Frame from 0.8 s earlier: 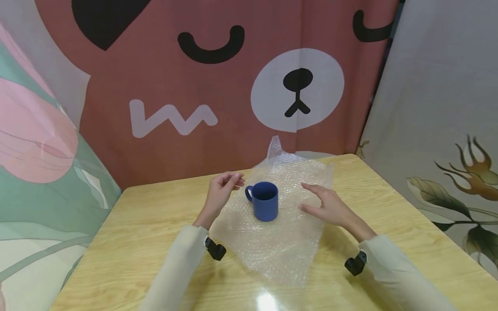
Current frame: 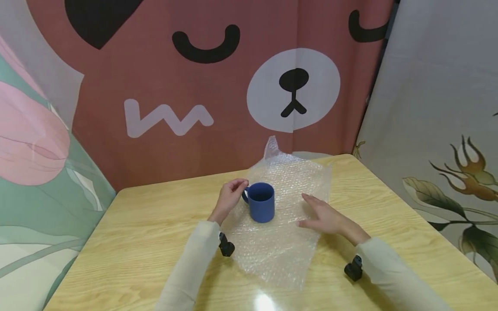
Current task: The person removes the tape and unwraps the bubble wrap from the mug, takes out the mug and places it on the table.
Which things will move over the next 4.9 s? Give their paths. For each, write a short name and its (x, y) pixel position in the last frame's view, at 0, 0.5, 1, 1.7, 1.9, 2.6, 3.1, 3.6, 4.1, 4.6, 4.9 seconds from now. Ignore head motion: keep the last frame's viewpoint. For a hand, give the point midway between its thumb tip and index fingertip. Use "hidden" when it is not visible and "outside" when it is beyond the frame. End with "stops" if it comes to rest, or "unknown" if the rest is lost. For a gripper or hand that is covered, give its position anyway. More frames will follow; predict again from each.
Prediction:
blue mug: (261, 202) (260, 202) (260, 203) (259, 205) (259, 205) (257, 205) (250, 194) (237, 189) (212, 186) (197, 190) (190, 192)
left hand: (249, 183) (251, 185) (250, 189) (248, 194) (247, 194) (243, 195) (236, 189) (221, 186) (195, 185) (179, 190) (172, 192)
right hand: (303, 208) (302, 216) stops

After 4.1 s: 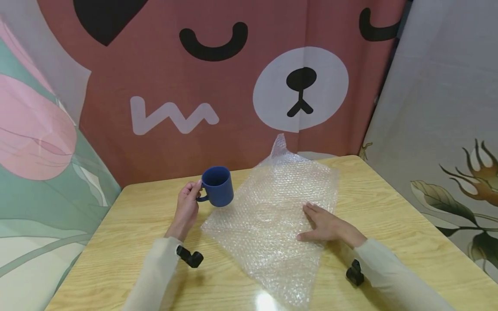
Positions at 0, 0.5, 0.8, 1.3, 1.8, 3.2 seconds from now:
blue mug: (218, 187) (201, 190) (194, 191) (185, 203) (183, 210) (187, 213)
clear bubble wrap sheet: (279, 219) (279, 219) (279, 217) (281, 216) (281, 216) (282, 200)
left hand: (201, 185) (184, 189) (177, 191) (168, 206) (166, 214) (169, 218)

